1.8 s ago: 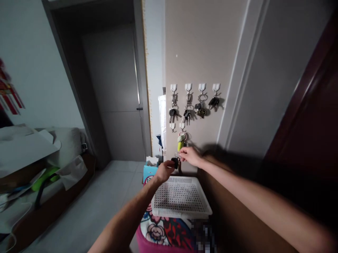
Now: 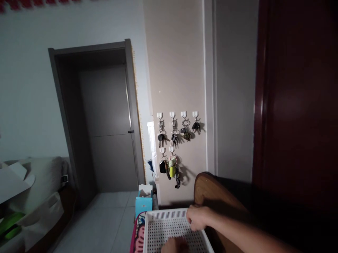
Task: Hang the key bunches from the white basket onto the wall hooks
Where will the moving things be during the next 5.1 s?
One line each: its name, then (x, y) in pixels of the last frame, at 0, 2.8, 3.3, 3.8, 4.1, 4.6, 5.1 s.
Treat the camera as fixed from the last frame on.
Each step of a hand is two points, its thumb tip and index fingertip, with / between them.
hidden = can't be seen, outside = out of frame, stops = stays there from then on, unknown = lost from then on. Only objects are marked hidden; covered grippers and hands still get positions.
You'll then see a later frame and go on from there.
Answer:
small bunch of black keys: (196, 126) (196, 126) (198, 125) (191, 104) (173, 194) hidden hidden
key bunch with yellow-green tag: (173, 169) (173, 169) (173, 169) (173, 169) (173, 169) (173, 168) (175, 163)

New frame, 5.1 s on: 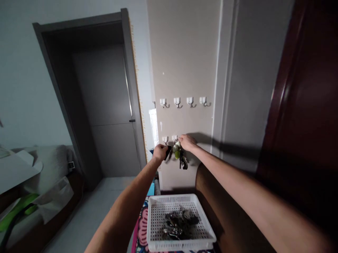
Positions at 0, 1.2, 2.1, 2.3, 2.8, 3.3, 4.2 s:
key bunch with yellow-green tag: (178, 152) (183, 218) (173, 202) (180, 218) (177, 221) (191, 201) (191, 235)
left hand: (167, 147)/(167, 148) (161, 214)/(164, 206) (164, 203)/(164, 194) (168, 219)/(174, 210) (174, 230)/(178, 217) (162, 208)/(165, 205) (165, 203)/(166, 199)
right hand: (179, 139)/(179, 143) (186, 211)/(179, 206) (179, 208)/(175, 197) (193, 207)/(187, 207) (185, 222)/(179, 217) (191, 190)/(189, 195) (180, 219)/(176, 212)

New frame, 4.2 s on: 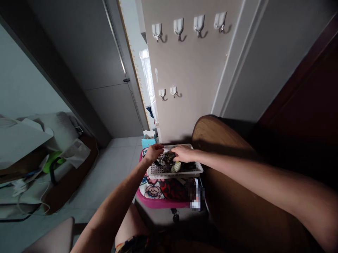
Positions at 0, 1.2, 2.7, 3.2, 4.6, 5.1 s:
key bunch with metal clasp, black and silver keys: hidden hidden hidden (163, 148) (173, 136) (175, 137)
right hand: (175, 161)/(172, 157) (179, 169)/(171, 170) (169, 150)/(168, 153) (170, 150)/(168, 151) (171, 128)/(174, 129) (171, 127)/(171, 129)

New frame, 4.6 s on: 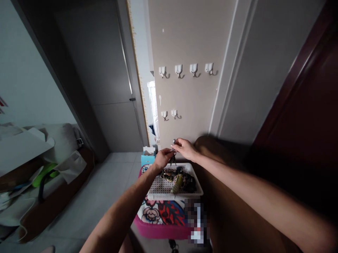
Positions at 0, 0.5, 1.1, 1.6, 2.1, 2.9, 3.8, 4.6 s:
key bunch with metal clasp, black and silver keys: (173, 154) (175, 154) (168, 97) (165, 97) stops
key bunch with yellow-green tag: (178, 183) (178, 183) (178, 183) (178, 183) (178, 183) (163, 175) hidden hidden
left hand: (175, 153)/(175, 153) (175, 147)/(178, 153) (164, 109)/(167, 104) (166, 109)/(165, 103) (169, 167)/(171, 160) (157, 175)/(161, 172) (165, 181)/(168, 177) (171, 176)/(174, 178)
right hand: (172, 146)/(174, 147) (172, 145)/(172, 147) (162, 84)/(164, 90) (161, 86)/(164, 89) (181, 168)/(178, 164) (184, 171)/(179, 169) (186, 183)/(187, 184) (178, 166)/(178, 168)

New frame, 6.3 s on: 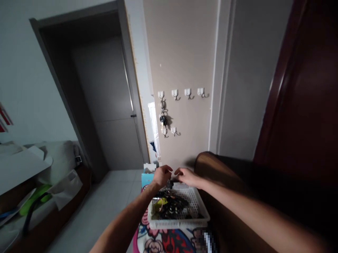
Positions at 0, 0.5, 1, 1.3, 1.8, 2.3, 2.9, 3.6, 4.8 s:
key bunch with metal clasp and round black key: (172, 181) (174, 180) (179, 157) (179, 129) (179, 111) (177, 113) stops
left hand: (169, 174)/(172, 172) (173, 170)/(176, 168) (176, 156)/(177, 153) (177, 137)/(177, 128) (176, 132)/(177, 126) (171, 164)/(173, 159) (165, 199)/(169, 192) (167, 197)/(167, 197) (176, 202)/(177, 195)
right hand: (177, 178)/(175, 177) (176, 175)/(175, 178) (177, 148)/(177, 152) (177, 119)/(176, 121) (176, 102)/(175, 103) (179, 138)/(177, 136) (185, 205)/(180, 199) (186, 200)/(180, 197) (179, 191)/(180, 190)

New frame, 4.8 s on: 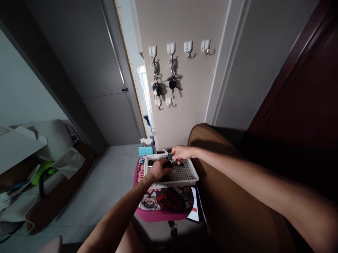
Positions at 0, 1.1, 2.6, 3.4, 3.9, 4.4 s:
small bunch of black keys: (169, 156) (167, 151) (188, 68) stops
left hand: (170, 169)/(171, 164) (168, 149)/(168, 146) (178, 106)/(179, 93) (158, 168)/(160, 164) (163, 170)/(166, 170) (155, 165)/(158, 160)
right hand: (173, 160)/(174, 159) (170, 146)/(168, 148) (191, 58)/(188, 61) (176, 163)/(174, 164) (177, 169)/(170, 166) (180, 173)/(180, 176)

